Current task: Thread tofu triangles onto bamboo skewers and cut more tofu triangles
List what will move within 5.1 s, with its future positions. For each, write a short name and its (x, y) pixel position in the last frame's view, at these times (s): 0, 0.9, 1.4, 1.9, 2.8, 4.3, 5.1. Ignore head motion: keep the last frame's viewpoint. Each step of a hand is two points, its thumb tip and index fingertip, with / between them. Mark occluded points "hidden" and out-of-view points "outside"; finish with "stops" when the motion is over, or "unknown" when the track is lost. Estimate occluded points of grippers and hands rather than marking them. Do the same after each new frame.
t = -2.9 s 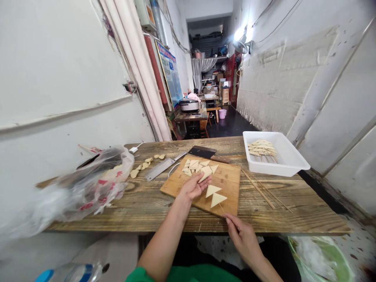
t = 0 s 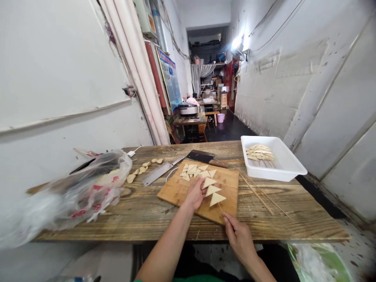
bamboo skewer with tofu triangles: (215, 196) (263, 153) (266, 152) (269, 152) hidden hidden hidden
bamboo skewer: hidden hidden hidden (254, 186) (254, 191) (248, 197) (250, 195)
left hand: (203, 176)/(208, 177) (201, 185)/(202, 183) unknown
right hand: (226, 220)/(220, 213) (273, 157)/(276, 159) unknown

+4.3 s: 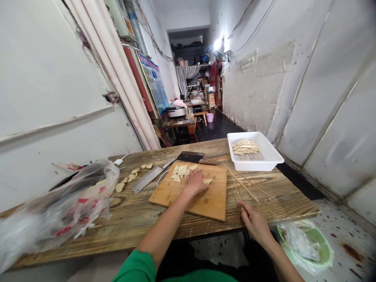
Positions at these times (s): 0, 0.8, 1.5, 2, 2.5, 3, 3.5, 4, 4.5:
bamboo skewer: (236, 189) (237, 187) (235, 188) (203, 202) stops
tofu triangle: (207, 181) (203, 182) (190, 179) (192, 182) (191, 183) (192, 183) (194, 185) stops
left hand: (207, 184)/(203, 178) (201, 188)/(203, 182) (189, 175)/(193, 173) (191, 182)/(191, 177) (190, 180)/(191, 179) (190, 180)/(192, 179) (192, 181)/(193, 180) stops
right hand: (243, 208)/(237, 203) (244, 208)/(238, 203) (242, 210)/(236, 202) (216, 225)/(209, 217) (213, 220)/(208, 212) (215, 219)/(209, 211) (215, 218)/(208, 211) (213, 216)/(207, 210) (212, 215)/(207, 209)

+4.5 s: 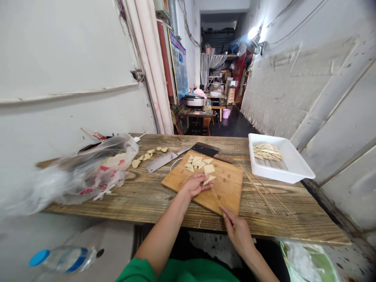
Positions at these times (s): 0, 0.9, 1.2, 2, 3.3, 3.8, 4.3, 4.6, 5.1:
bamboo skewer: (216, 197) (216, 196) (223, 196) (232, 193) (219, 202) stops
tofu triangle: (209, 179) (213, 184) (223, 191) (232, 192) (218, 200) (218, 201) (218, 201) (218, 200) (216, 198)
tofu triangle: hidden hidden hidden (212, 167) (208, 179) (208, 180) (209, 181) stops
left hand: (208, 177)/(208, 176) (213, 181)/(214, 180) (221, 184)/(222, 186) (209, 173)/(211, 171) (207, 176)/(209, 175) (207, 176)/(209, 176) (208, 177)/(210, 177) stops
right hand: (224, 215)/(219, 207) (224, 214)/(218, 205) (229, 212)/(224, 203) (238, 213)/(232, 205) (228, 223)/(221, 215) (228, 224)/(221, 215) (228, 223)/(222, 215) (227, 222)/(221, 214) (225, 220)/(220, 212)

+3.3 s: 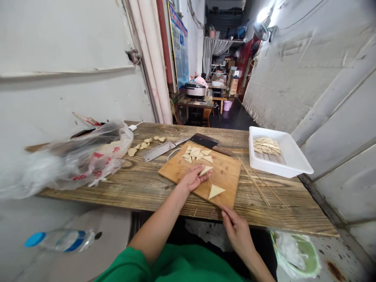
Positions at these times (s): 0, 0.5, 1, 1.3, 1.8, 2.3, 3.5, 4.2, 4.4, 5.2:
bamboo skewer: (216, 193) (215, 193) (215, 194) (215, 193) (214, 191) (212, 189) (226, 184) (228, 187) (231, 185) (226, 186)
tofu triangle: (215, 191) (214, 192) (215, 192) (214, 191) (213, 190) (212, 187) (226, 184) (228, 186) (231, 184) (227, 188)
tofu triangle: (206, 170) (206, 171) (206, 172) (207, 172) (208, 173) (208, 173) (224, 174) (226, 176) (229, 173) (223, 172)
tofu triangle: hidden hidden hidden hidden hidden (208, 158) (212, 160) (213, 162) (214, 166) (215, 167)
left hand: (204, 167)/(206, 166) (205, 168)/(206, 167) (206, 168)/(207, 168) (206, 169)/(208, 169) (207, 170)/(209, 170) (207, 170)/(209, 170) (209, 164)/(213, 160) (208, 165)/(213, 161) (213, 169)/(214, 165) (227, 183)/(228, 185)
right hand: (223, 213)/(217, 205) (223, 215)/(217, 206) (224, 213)/(218, 206) (222, 213)/(217, 204) (221, 211)/(215, 203) (219, 208)/(214, 199) (232, 206)/(226, 198) (234, 207)/(228, 199) (236, 207)/(230, 198) (229, 209)/(223, 198)

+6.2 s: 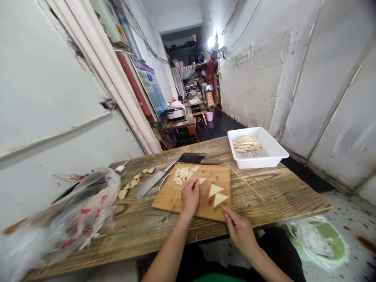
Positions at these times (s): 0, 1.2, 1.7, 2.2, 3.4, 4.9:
bamboo skewer: (219, 198) (210, 204) (208, 206) (207, 205) (207, 205) (208, 201)
tofu triangle: (220, 199) (212, 206) (210, 208) (209, 207) (209, 208) (210, 205)
tofu triangle: (214, 190) (205, 197) (203, 198) (203, 198) (203, 199) (204, 196)
left hand: (201, 182)/(202, 181) (192, 181)/(192, 180) (193, 181)/(193, 181) (194, 182)/(195, 182) (194, 182)/(195, 182) (197, 179)/(199, 180)
right hand: (228, 216)/(221, 209) (221, 222)/(214, 215) (219, 224)/(212, 217) (219, 223)/(211, 217) (219, 225)/(212, 217) (219, 222)/(211, 214)

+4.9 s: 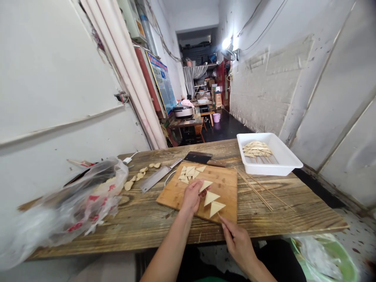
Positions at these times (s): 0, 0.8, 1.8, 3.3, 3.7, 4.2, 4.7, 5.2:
bamboo skewer: (214, 204) (216, 202) (258, 147) hidden hidden hidden hidden hidden
bamboo skewer: (256, 192) (256, 192) (256, 192) (256, 186) (224, 199) (226, 200) (209, 210) (205, 210)
tofu triangle: (201, 168) (201, 168) (201, 168) (210, 175) (202, 188) (199, 184) stops
left hand: (204, 180)/(205, 180) (207, 183)/(210, 183) (197, 190)/(196, 184) (210, 177)/(212, 175) (201, 191)/(205, 186) (201, 185)/(198, 182) (197, 184)/(195, 184) (196, 184)/(196, 184)
right hand: (225, 226)/(217, 217) (227, 224)/(219, 216) (265, 150)/(269, 147) (270, 201)/(271, 205) (246, 215)/(239, 210) (238, 216)/(234, 217) (224, 235)/(220, 229) (222, 235)/(216, 227)

